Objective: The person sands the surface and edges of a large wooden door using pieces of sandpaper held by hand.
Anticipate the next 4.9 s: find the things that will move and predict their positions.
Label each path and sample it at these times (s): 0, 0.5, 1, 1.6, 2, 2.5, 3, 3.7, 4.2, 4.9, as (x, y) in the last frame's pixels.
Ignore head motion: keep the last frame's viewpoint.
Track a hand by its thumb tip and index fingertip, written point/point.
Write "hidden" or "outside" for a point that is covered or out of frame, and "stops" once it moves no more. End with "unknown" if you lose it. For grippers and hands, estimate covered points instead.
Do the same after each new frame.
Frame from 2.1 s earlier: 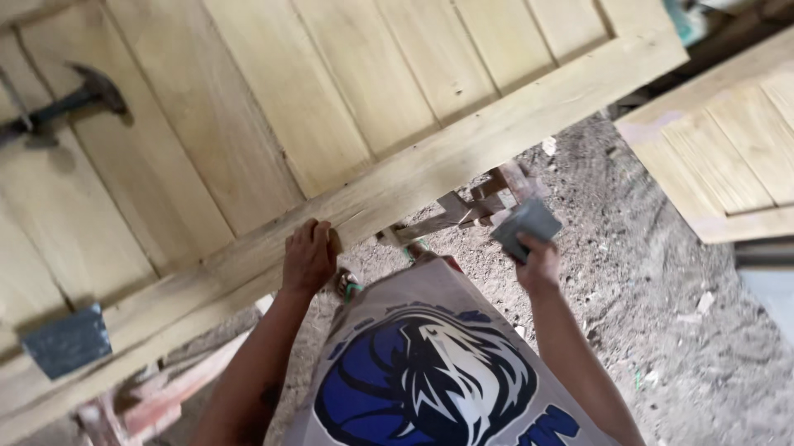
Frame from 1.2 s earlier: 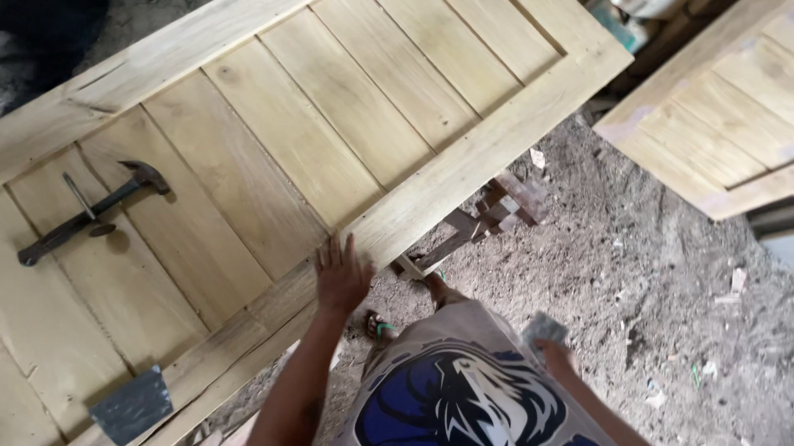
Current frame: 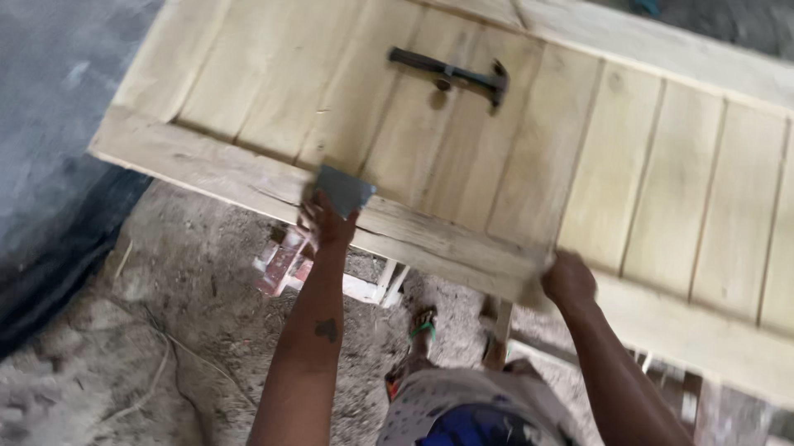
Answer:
dark gray flat scraper sheet: (551, 259) (524, 247) (585, 89) (547, 1) outside (578, 51) (494, 117) (378, 208) (324, 175) (172, 123)
blue-gray flat scraper sheet: (344, 191) (344, 191) (344, 191) (344, 191) (344, 191) (344, 191) (346, 214) hidden hidden outside
left hand: (357, 215)/(312, 192) (341, 207)/(314, 186) (392, 131)/(366, 112) (397, 124)/(369, 113) (398, 118)/(369, 107) (393, 132)/(369, 109) (343, 228)/(345, 186) (263, 288)/(269, 273) (43, 378)/(54, 388) outside
right hand: (513, 281)/(526, 276) (534, 251)/(522, 254) (578, 95)/(576, 90) (546, 6)/outside outside (579, 60)/(578, 56) unknown

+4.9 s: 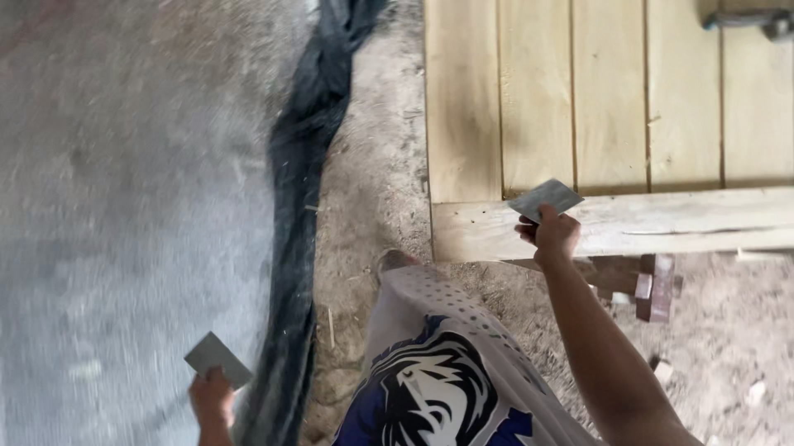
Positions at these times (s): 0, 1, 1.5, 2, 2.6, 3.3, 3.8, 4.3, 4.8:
dark gray flat scraper sheet: (546, 201) (494, 218) (495, 197) (345, 206) outside outside outside outside outside
blue-gray flat scraper sheet: (218, 361) (196, 104) (227, 2) outside outside outside outside outside outside
left hand: (221, 360)/(225, 358) (196, 90)/(191, 99) outside unknown
right hand: (541, 205)/(531, 213) (480, 204)/(472, 217) (478, 188)/(465, 204) (350, 198)/(343, 214) outside outside outside outside outside

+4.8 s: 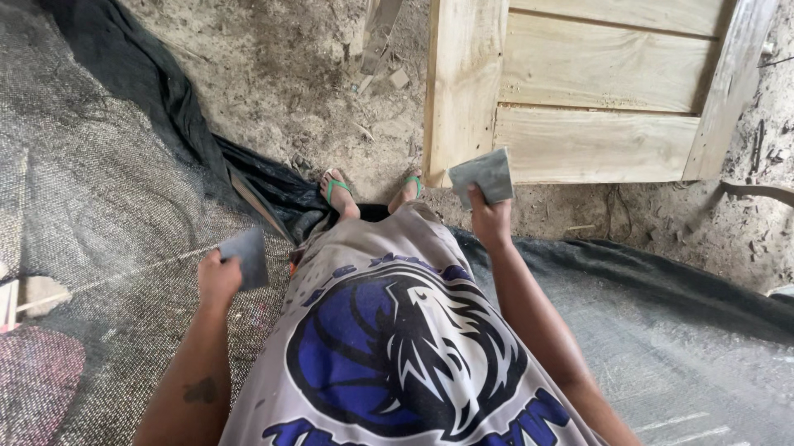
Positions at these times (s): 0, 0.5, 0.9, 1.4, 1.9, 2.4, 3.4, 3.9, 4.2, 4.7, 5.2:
dark gray flat scraper sheet: (481, 178) (480, 182) (512, 217) (522, 239) (485, 167) (478, 151) (487, 164) (485, 173) (481, 172) (470, 191) (495, 200)
blue-gray flat scraper sheet: (244, 259) (315, 238) (369, 216) (399, 206) (423, 206) (411, 168) (414, 178) (409, 182) (394, 171) (389, 176) (380, 190)
left hand: (234, 253)/(229, 252) (325, 202)/(325, 213) (434, 210)/(441, 179) (449, 195)/(454, 164) (461, 177)/(463, 156) (449, 154)/(455, 152) (452, 157)/(458, 154) (453, 165)/(455, 164) (448, 165)/(457, 167) (443, 185)/(447, 184) (447, 194)/(453, 162)
right hand: (471, 184)/(472, 175) (472, 192)/(467, 185) (500, 224)/(499, 214) (514, 245)/(512, 236) (479, 189)/(476, 188) (467, 180)/(461, 181) (463, 175)/(456, 176) (465, 179)/(460, 177) (464, 182)/(458, 181) (457, 206)/(453, 211) (476, 204)/(472, 203)

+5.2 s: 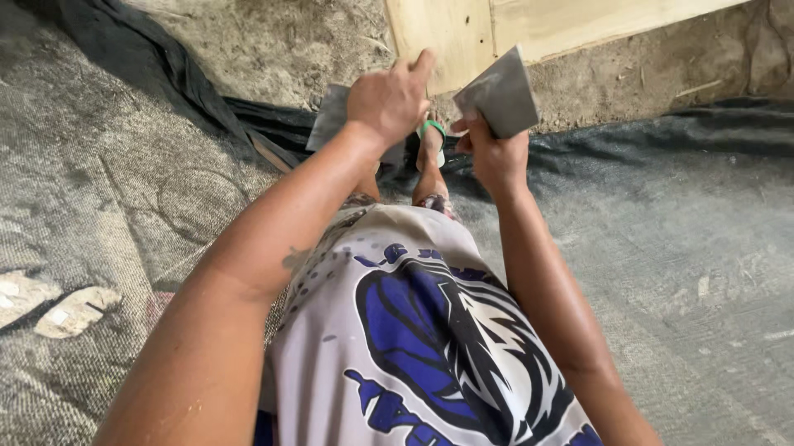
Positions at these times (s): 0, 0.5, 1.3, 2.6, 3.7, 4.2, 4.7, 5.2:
dark gray flat scraper sheet: (499, 95) (499, 72) (477, 32) (480, 56) (481, 33) stops
blue-gray flat scraper sheet: (341, 123) (366, 127) (386, 86) (381, 91) (377, 81) (377, 84) stops
left hand: (433, 104)/(428, 55) (421, 74)/(418, 55) (443, 37)/(449, 24) (442, 48)/(448, 45) (445, 35)/(448, 34) (445, 36)/(443, 38) (442, 34)/(446, 34) (444, 35)/(447, 31)
right hand: (471, 109)/(467, 108) (469, 88)/(463, 87) (450, 52)/(447, 47) (451, 76)/(455, 67) (454, 55)/(457, 56) (452, 55)/(454, 53) (451, 55)/(454, 55) (454, 56)/(461, 47)

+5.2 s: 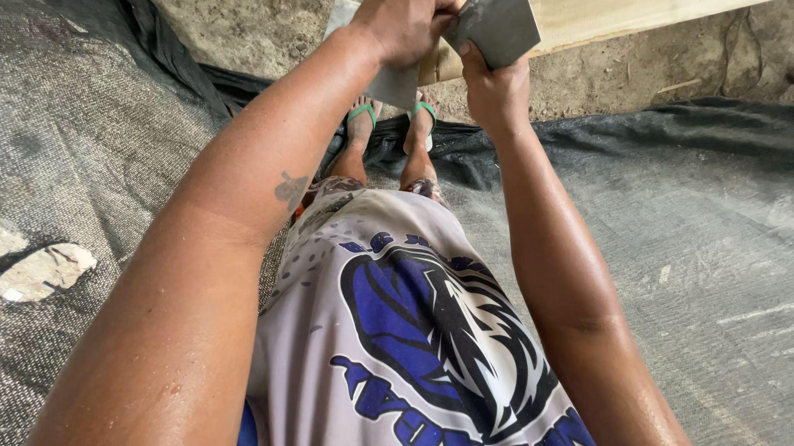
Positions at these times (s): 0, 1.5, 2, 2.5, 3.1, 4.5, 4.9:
dark gray flat scraper sheet: (494, 27) (509, 52) (492, 24) (484, 56) (543, 108) (504, 51) (500, 37)
blue-gray flat scraper sheet: (385, 74) (353, 89) (336, 80) (346, 50) (359, 90) (299, 44) (289, 67)
left hand: (457, 22)/(459, 18) (454, 85)/(441, 81) (400, 9)/outside (431, 54)/(453, 51) (432, 39)/(439, 31) (390, 12)/(377, 28) (381, 28)/(376, 9)
right hand: (467, 45)/(474, 36) (479, 69)/(476, 81) (474, 49)/(480, 42) (460, 79)/(465, 64) (509, 116)/(505, 105) (475, 69)/(467, 84) (471, 49)/(467, 57)

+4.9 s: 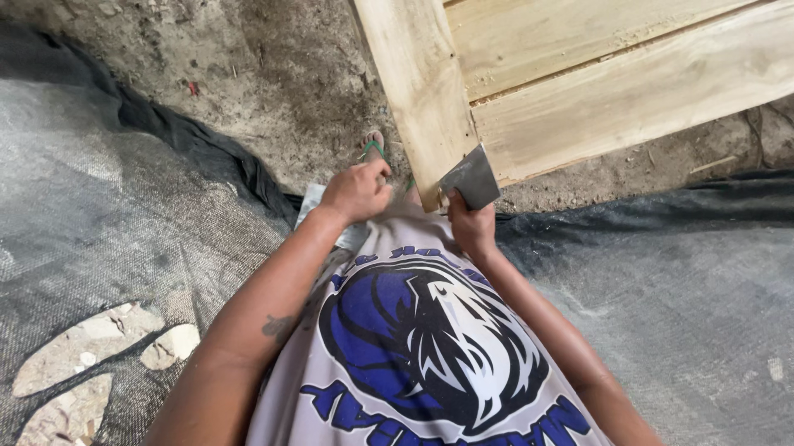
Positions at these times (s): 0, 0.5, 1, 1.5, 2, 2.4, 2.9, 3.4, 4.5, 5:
dark gray flat scraper sheet: (470, 178) (520, 149) (472, 189) (444, 179) (458, 204) (488, 148) (444, 103) (420, 75) (423, 79) (432, 84)
blue-gray flat scraper sheet: (328, 216) (333, 196) (335, 208) (335, 212) (332, 213) (325, 214) (294, 182) (257, 142) (320, 111) (327, 114)
left hand: (386, 184)/(383, 172) (421, 200)/(417, 175) (409, 219)/(412, 215) (408, 195)/(415, 170) (392, 191)/(399, 170) (356, 186)/(351, 184) (246, 158)/(245, 160) (297, 104)/(301, 106) (387, 88)/(398, 86) (395, 87)/(397, 86)
right hand: (451, 188)/(450, 192) (494, 159)/(488, 166) (455, 202)/(456, 205) (441, 191)/(448, 200) (456, 222)/(465, 232) (462, 159)/(461, 160) (421, 117)/(424, 117) (407, 96)/(407, 99) (420, 104)/(417, 103) (426, 112)/(421, 112)

